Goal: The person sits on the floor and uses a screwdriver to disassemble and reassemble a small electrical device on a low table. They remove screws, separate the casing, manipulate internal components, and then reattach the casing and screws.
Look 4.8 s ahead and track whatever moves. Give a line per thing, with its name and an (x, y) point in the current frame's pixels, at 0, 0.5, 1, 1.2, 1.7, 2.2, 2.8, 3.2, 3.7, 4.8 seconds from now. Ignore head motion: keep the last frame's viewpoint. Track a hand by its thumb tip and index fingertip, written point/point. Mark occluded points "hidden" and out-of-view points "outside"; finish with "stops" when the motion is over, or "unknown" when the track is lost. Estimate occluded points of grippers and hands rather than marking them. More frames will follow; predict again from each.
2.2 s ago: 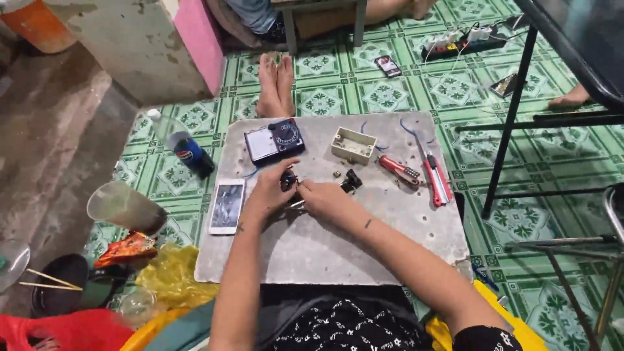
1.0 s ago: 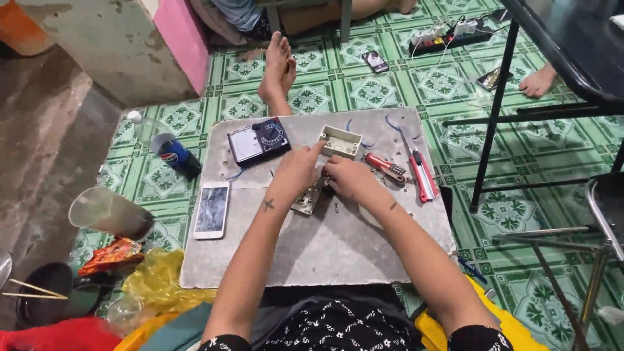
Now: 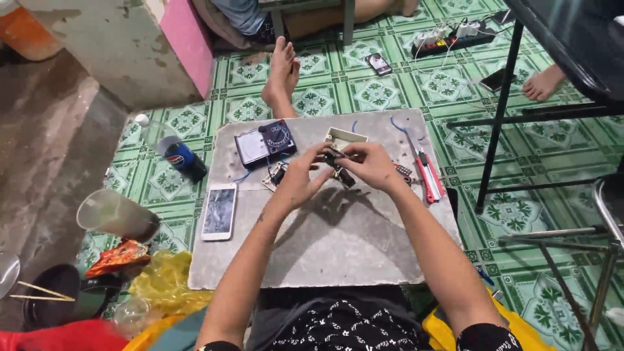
thin metal screwdriver: (338, 151) (337, 158) (338, 159) (338, 160) (339, 161) (337, 160) (338, 163) (342, 162) (339, 162) (366, 141)
black switch module: (329, 159) (328, 166) (333, 165) (335, 168) (326, 165) (328, 168) (329, 172) (330, 171) (327, 169) (327, 164)
left hand: (332, 170)/(330, 143) (332, 167)/(333, 157) (333, 166)/(331, 160) (332, 167)/(330, 161) (333, 170)/(326, 161) (337, 178)/(329, 164) (343, 184)/(332, 171) (341, 182)/(333, 166) (337, 177)/(328, 163) (331, 175)/(328, 156)
right hand: (342, 164)/(339, 157) (347, 165)/(341, 156) (341, 167)/(339, 156) (341, 169)/(339, 159) (339, 167)/(339, 161) (342, 169)/(340, 159) (342, 172)/(341, 162) (342, 168)/(341, 160) (338, 169)/(339, 159) (365, 139)/(370, 136)

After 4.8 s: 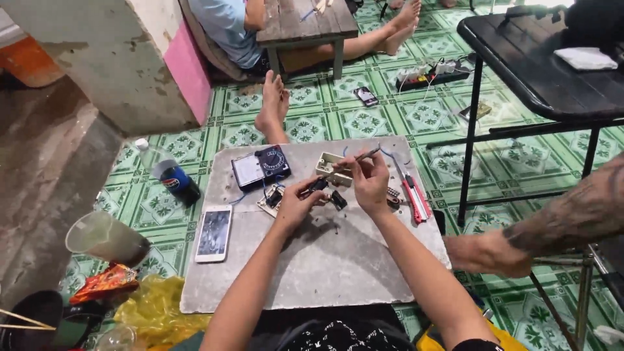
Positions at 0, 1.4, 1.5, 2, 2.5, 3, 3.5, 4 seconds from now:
thin metal screwdriver: (354, 161) (344, 164) (346, 165) (348, 163) (332, 177) (331, 182) stops
right hand: (353, 159)/(358, 156) (341, 167)/(342, 150) (343, 167)/(344, 160) (339, 167)/(347, 148) (329, 179)/(329, 176) (328, 188)/(327, 181) (331, 187)/(327, 179) (334, 191)/(330, 185)

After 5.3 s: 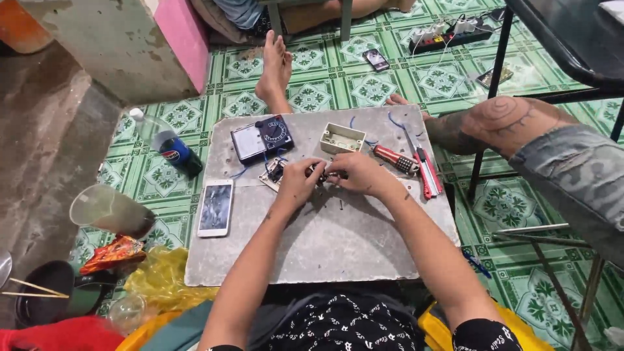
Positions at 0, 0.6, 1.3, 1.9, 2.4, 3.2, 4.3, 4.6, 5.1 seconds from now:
cream socket faceplate: (275, 175) (275, 175) (275, 175) (289, 178) (298, 178) stops
thin metal screwdriver: (336, 175) (336, 171) (332, 156) (308, 182) stops
black switch module: (317, 173) (316, 172) (330, 162) stops
left hand: (323, 164)/(323, 163) (322, 163)/(323, 161) (263, 147)/(264, 149) (271, 177)/(269, 173) (282, 182)/(278, 178) stops
right hand: (332, 181)/(332, 176) (337, 177)/(339, 170) (342, 166)/(333, 157) (318, 187)/(315, 182) (314, 189)/(310, 186) (312, 188)/(310, 186) (311, 187)/(313, 182) (313, 186)/(316, 181) (312, 182)/(318, 182)

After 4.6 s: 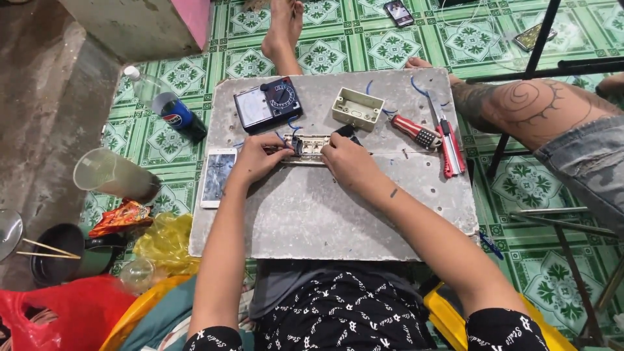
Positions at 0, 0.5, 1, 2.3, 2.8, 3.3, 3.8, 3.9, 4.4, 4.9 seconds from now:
thin metal screwdriver: (317, 155) (318, 155) (318, 156) (318, 157) (318, 157) (332, 156) (334, 155) (317, 157) (316, 158) (340, 154)

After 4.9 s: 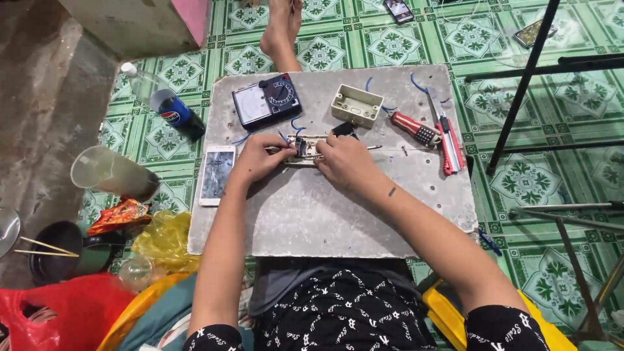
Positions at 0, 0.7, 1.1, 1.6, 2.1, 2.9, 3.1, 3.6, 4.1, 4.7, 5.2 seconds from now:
cream socket faceplate: (308, 150) (310, 157) (318, 158) (317, 159) (311, 164) stops
thin metal screwdriver: (339, 152) (336, 158) (368, 145) (334, 137) (325, 151) (324, 149) (325, 146) (322, 145) (323, 151) (337, 156) (338, 152)
left hand: (292, 155)/(289, 153) (296, 158)/(294, 157) (279, 137)/(280, 135) (304, 144)/(300, 138) (302, 146)/(301, 141) stops
right hand: (319, 164)/(323, 151) (317, 167)/(320, 159) (349, 153)/(354, 143) (341, 147)/(338, 136) (332, 157)/(333, 156) (331, 155)/(330, 155) (330, 155)/(329, 154) (329, 152)/(326, 152) (330, 157)/(329, 155) (331, 159)/(330, 157) (329, 151)/(328, 152)

